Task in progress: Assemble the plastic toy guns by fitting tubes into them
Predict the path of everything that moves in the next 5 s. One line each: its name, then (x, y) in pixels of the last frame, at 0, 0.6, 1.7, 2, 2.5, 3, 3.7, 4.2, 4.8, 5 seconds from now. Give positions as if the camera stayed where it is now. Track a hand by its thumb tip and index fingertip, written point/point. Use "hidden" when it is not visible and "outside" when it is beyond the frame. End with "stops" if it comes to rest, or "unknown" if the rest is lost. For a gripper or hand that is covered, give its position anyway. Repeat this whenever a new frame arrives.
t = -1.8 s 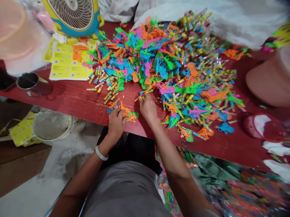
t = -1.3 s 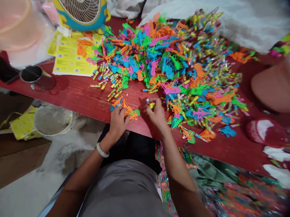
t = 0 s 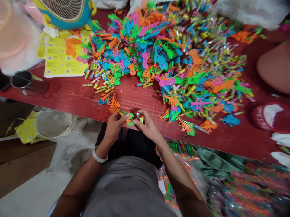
orange toy gun pair: (114, 104) (114, 104) (121, 109) (125, 115) (128, 117) (127, 117) (190, 70) stops
blue and orange toy gun pair: (105, 99) (105, 99) (105, 99) (105, 99) (105, 99) (105, 99) (107, 99) (122, 114) (123, 114) (124, 115)
handful of yellow-wrapped tubes: (141, 119) (140, 121) (133, 110) (140, 112) (141, 115) (140, 118) (159, 109) (133, 114) stops
left hand: (131, 115)/(129, 113) (131, 115)/(128, 113) (123, 112)/(117, 107) (130, 114)/(128, 112) (133, 114)/(131, 114) (132, 114)/(129, 115) (110, 102)/(106, 97) (129, 112)/(127, 113) stops
right hand: (133, 120)/(135, 115) (135, 121)/(133, 120) (124, 111)/(126, 110) (130, 114)/(132, 112) (134, 116)/(134, 111) (134, 117)/(132, 116) (154, 105)/(154, 96) (124, 115)/(123, 109) (131, 115)/(130, 113) (134, 114)/(131, 114)

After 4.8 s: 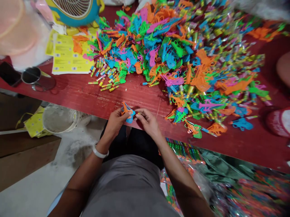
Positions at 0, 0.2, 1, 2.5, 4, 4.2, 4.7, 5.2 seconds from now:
blue and orange toy gun pair: (129, 113) (129, 113) (177, 85) hidden hidden hidden hidden hidden
green toy gun pair: hidden hidden hidden (134, 86) (129, 115) (130, 116) (133, 114) (190, 75)
left hand: (135, 112)/(132, 112) (134, 112)/(133, 112) (127, 96)/(125, 92) (118, 101)/(119, 92) (135, 113)/(131, 111) (135, 113)/(132, 112) (135, 111)/(134, 111) (126, 109)/(127, 107)
right hand: (136, 114)/(135, 112) (138, 113)/(135, 113) (176, 101)/(177, 93) (140, 92)/(140, 94) (136, 117)/(131, 112) (137, 116)/(132, 111) (142, 115)/(137, 111) (133, 101)/(132, 100)

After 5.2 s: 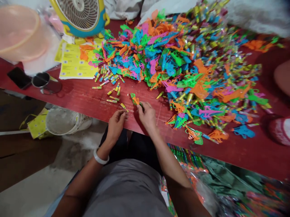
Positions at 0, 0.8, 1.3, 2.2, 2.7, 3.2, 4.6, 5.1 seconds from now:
green and orange toy gun pair: (135, 100) (125, 121) (127, 123) hidden hidden hidden hidden hidden
handful of yellow-wrapped tubes: hidden hidden hidden hidden (120, 108) (141, 108) (128, 105) (129, 105)
left hand: (128, 113)/(128, 111) (124, 117)/(125, 116) (126, 118)/(127, 118) (111, 91)/(111, 89) (112, 94)/(113, 91) (118, 91)/(120, 83) (123, 108)/(124, 106) (124, 107)/(124, 102)
right hand: (135, 105)/(133, 104) (128, 114)/(123, 112) (129, 116)/(126, 115) (164, 97)/(163, 88) (121, 107)/(122, 105) (141, 109)/(140, 106) (129, 108)/(131, 111) (130, 109)/(133, 104)

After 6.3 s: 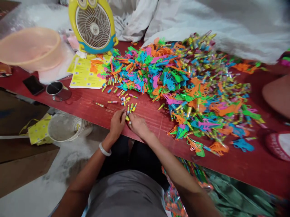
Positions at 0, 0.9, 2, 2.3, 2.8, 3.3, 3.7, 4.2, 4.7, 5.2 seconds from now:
pink and blue toy gun pair: hidden hidden (133, 119) (134, 121) (135, 123) (150, 115) (189, 87) stops
pink and blue toy gun pair: hidden hidden (138, 101) (138, 101) (138, 101) (138, 101) (138, 101) (138, 104) (141, 107) (138, 116)
handful of yellow-wrapped tubes: (127, 118) (152, 108) (148, 126) (146, 129) (146, 129) (161, 122) (145, 103) (146, 106) (152, 108) (147, 118)
left hand: (124, 113)/(126, 109) (134, 95)/(140, 90) (135, 121)/(133, 119) (137, 122)/(134, 122) (140, 123)/(137, 123) (142, 117)/(142, 117) (131, 108)/(132, 105) (133, 109)/(133, 107) (140, 109)/(137, 106) (141, 114)/(137, 114)
right hand: (130, 121)/(127, 117) (146, 107)/(147, 107) (142, 123)/(143, 122) (139, 127)/(140, 127) (139, 127)/(142, 128) (159, 120)/(159, 116) (140, 102)/(142, 98) (141, 105)/(142, 103) (144, 108)/(146, 109) (141, 116)/(140, 115)

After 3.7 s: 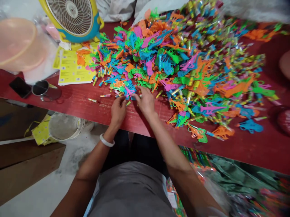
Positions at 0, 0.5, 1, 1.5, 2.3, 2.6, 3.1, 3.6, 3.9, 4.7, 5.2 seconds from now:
pink and blue toy gun pair: (130, 91) (131, 96) (132, 99) (128, 109) (134, 110) hidden hidden hidden hidden hidden hidden
green and blue toy gun pair: hidden hidden hidden hidden hidden (138, 114) (131, 110) (128, 113) (130, 115) (142, 108) hidden
handful of yellow-wrapped tubes: (140, 93) (142, 97) (146, 99) (142, 109) (147, 113) (147, 113) (146, 113) (143, 117) (143, 114) (153, 109) hidden
left hand: (125, 100)/(126, 98) (127, 102)/(128, 99) (134, 101)/(131, 98) (133, 107)/(130, 107) (133, 109)/(132, 109) (135, 113)/(131, 111) (134, 112)/(130, 109) (132, 109)/(130, 111) (135, 112)/(133, 113) (136, 105)/(134, 106) (121, 92)/(123, 92)
right hand: (134, 93)/(137, 89) (136, 96)/(137, 94) (137, 99)/(140, 101) (135, 109)/(134, 107) (144, 110)/(142, 107) (150, 100)/(145, 96) (140, 112)/(140, 111) (138, 118)/(135, 114) (138, 114)/(136, 112) (154, 110)/(151, 103) (135, 97)/(134, 91)

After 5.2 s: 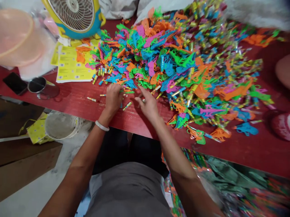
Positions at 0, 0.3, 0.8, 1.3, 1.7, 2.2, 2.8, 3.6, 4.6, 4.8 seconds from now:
green and orange toy gun pair: (127, 92) (127, 105) (132, 101) (126, 112) (127, 116) (127, 116) hidden hidden hidden hidden
orange and green toy gun pair: hidden hidden hidden hidden hidden hidden hidden (109, 94) (105, 105) (106, 106)
handful of yellow-wrapped tubes: hidden hidden hidden (144, 113) (141, 117) (138, 119) hidden hidden hidden hidden
small bunch of candy tubes: hidden hidden hidden hidden hidden hidden hidden (133, 111) (116, 100) (123, 102)
left hand: (122, 92)/(124, 92) (126, 104)/(123, 99) (131, 110)/(129, 107) (130, 108)/(128, 109) (132, 112)/(128, 112) (132, 113)/(127, 113) (118, 84)/(113, 81) (113, 97)/(111, 97) (108, 107)/(107, 105) (108, 108)/(107, 108)
right hand: (137, 97)/(136, 91) (134, 105)/(131, 103) (134, 108)/(132, 101) (137, 112)/(136, 110) (133, 118)/(134, 118) (130, 119)/(132, 122) (133, 92)/(130, 87) (129, 113)/(134, 109) (117, 99)/(114, 99) (118, 105)/(120, 103)

